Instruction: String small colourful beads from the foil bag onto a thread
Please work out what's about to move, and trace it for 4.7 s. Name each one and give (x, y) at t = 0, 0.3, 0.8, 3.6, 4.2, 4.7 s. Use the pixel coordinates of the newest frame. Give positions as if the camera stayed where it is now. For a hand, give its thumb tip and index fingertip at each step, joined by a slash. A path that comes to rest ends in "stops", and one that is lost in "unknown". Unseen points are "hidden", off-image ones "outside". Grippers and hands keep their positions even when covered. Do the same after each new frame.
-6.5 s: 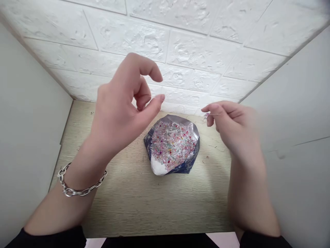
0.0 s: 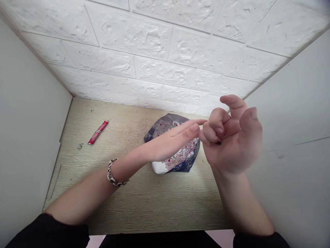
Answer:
thin clear beading thread: (207, 132) (202, 130) (187, 120) (176, 122) (176, 125) (174, 125)
foil bag of colourful beads: (173, 144) (173, 144) (173, 144) (173, 144) (167, 138) (168, 135)
left hand: (203, 126)/(213, 131) (201, 127)/(204, 149) (186, 121)/(176, 130) (176, 122)/(173, 127) (177, 125)/(174, 130) (175, 125)/(172, 129)
right hand: (246, 106)/(220, 103) (238, 107)/(214, 92) (198, 118)/(203, 111) unknown

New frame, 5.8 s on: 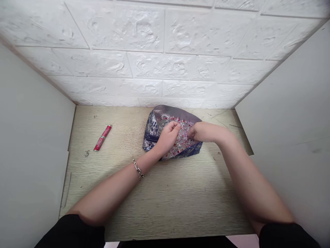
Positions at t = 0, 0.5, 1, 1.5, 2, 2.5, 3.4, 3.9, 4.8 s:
right hand: (197, 139)/(190, 141) (192, 131)/(184, 134) (187, 131)/(184, 134) (185, 129)/(184, 132) (182, 119)/(179, 119) (181, 120)/(179, 120) (180, 121)/(179, 120) (180, 122)/(179, 120) (179, 123)/(180, 125)

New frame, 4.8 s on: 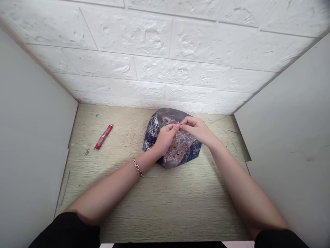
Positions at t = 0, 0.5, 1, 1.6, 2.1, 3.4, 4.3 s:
right hand: (180, 126)/(180, 127) (180, 125)/(178, 127) (181, 126)/(179, 129) (183, 124)/(183, 127) (193, 136)/(191, 140) (185, 124)/(185, 126) (184, 127)/(184, 125)

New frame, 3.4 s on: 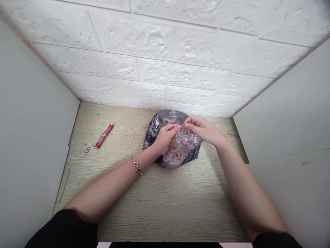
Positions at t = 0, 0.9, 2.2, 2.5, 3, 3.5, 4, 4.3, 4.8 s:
right hand: (185, 125)/(185, 128) (184, 129)/(184, 126) (183, 127)/(181, 129) (185, 123)/(184, 129) (190, 136)/(188, 139) (187, 135)/(188, 138) (185, 125)/(182, 124) (185, 125)/(182, 124) (184, 127)/(182, 125)

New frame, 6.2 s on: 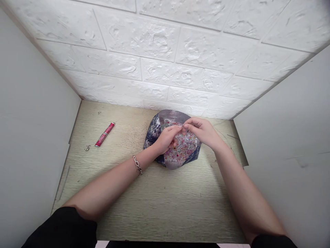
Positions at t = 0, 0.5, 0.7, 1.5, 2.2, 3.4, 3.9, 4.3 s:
thin clear beading thread: (181, 127) (175, 124) (175, 124) (176, 124) (178, 125) (183, 131) stops
left hand: (182, 127)/(184, 132) (175, 123)/(176, 127) (175, 123)/(176, 127) (176, 125)/(176, 129) (179, 126)/(179, 131) (184, 133)/(184, 137) stops
right hand: (185, 127)/(183, 129) (184, 132)/(181, 135) (184, 134)/(182, 136) (181, 135)/(182, 140) (182, 124)/(181, 129) (187, 128)/(183, 130) stops

